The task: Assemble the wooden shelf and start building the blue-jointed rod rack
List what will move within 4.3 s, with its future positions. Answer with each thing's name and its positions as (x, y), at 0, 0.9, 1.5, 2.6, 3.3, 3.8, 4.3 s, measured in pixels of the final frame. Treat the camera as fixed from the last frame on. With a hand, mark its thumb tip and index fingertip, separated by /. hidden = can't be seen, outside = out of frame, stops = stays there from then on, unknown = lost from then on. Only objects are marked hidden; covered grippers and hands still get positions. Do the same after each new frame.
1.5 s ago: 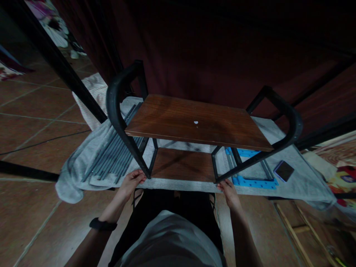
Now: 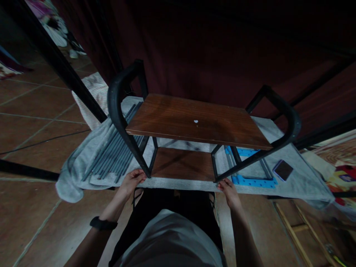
left hand: (149, 174)/(146, 175) (148, 175)/(146, 176) (148, 174)/(145, 177) (149, 176)/(146, 177) (149, 176)/(146, 177) (148, 167)/(145, 168) (157, 148)/(154, 151)
right hand: (219, 180)/(219, 181) (219, 179)/(219, 182) (219, 179)/(219, 181) (219, 180)/(219, 183) (219, 180)/(219, 183) (221, 170)/(221, 170) unknown

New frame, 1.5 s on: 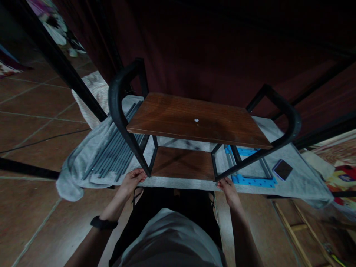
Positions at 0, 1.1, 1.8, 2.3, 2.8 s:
left hand: (149, 173)/(146, 176) (149, 175)/(146, 176) (149, 175)/(146, 176) (148, 166)/(146, 167) (157, 147)/(154, 150)
right hand: (219, 178)/(219, 181) (219, 179)/(219, 182) (219, 179)/(219, 182) (221, 169)/(221, 169) unknown

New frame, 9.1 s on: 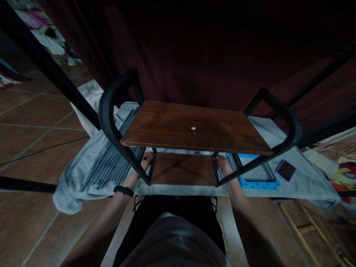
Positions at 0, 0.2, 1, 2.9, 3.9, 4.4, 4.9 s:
wooden shelf with black metal frame: (191, 142) (191, 142) (191, 142) outside (269, 213) (265, 209) (277, 212)
left hand: (157, 155)/(153, 156) (153, 154)/(149, 153) (81, 67)/(103, 85) unknown

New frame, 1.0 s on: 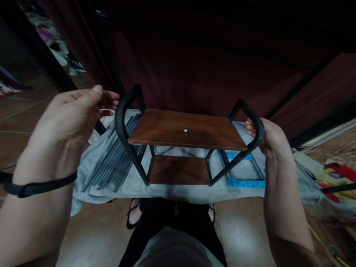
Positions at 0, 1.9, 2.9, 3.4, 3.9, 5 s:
wooden shelf with black metal frame: (185, 142) outside (261, 212) (258, 209) (267, 210) (267, 212)
left hand: (104, 88)/(117, 99) outside unknown
right hand: (252, 119)/(250, 120) outside (310, 204)/(306, 202) (299, 200)/(296, 199) (298, 200)/(302, 198) (242, 180)/(237, 177)

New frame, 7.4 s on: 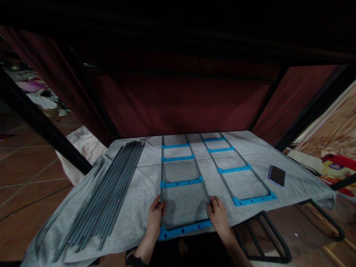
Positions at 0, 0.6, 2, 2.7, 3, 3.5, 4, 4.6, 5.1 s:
ladder frame with blue connectors: (181, 175) (179, 175) (178, 174) (178, 174) (178, 174) (178, 174) (173, 173) stops
left hand: (164, 201)/(162, 194) (160, 200)/(160, 194) (161, 203)/(161, 190) (160, 203)/(160, 189) (161, 201)/(160, 188) (161, 200)/(159, 192) (151, 199)/(153, 190) (154, 200)/(155, 191) (155, 201)/(155, 192)
right hand: (210, 204)/(210, 197) (209, 203)/(206, 196) (190, 157)/(191, 153) (185, 148)/(186, 146) (184, 146)/(185, 144) (205, 189)/(204, 185) (198, 190)/(197, 186) stops

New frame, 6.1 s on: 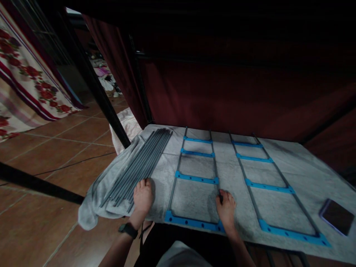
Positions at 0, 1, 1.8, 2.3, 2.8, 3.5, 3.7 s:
gray metal rod: (152, 166) (223, 167) (270, 105) (260, 103) (248, 103) (242, 111) (242, 110)
left hand: (146, 188)/(148, 182) (193, 184)/(195, 184) (170, 173)/(170, 167) stops
right hand: (219, 196)/(219, 192) (213, 174)/(212, 173) (223, 137)/(224, 143) (219, 139)/(219, 145) (216, 138)/(218, 144) stops

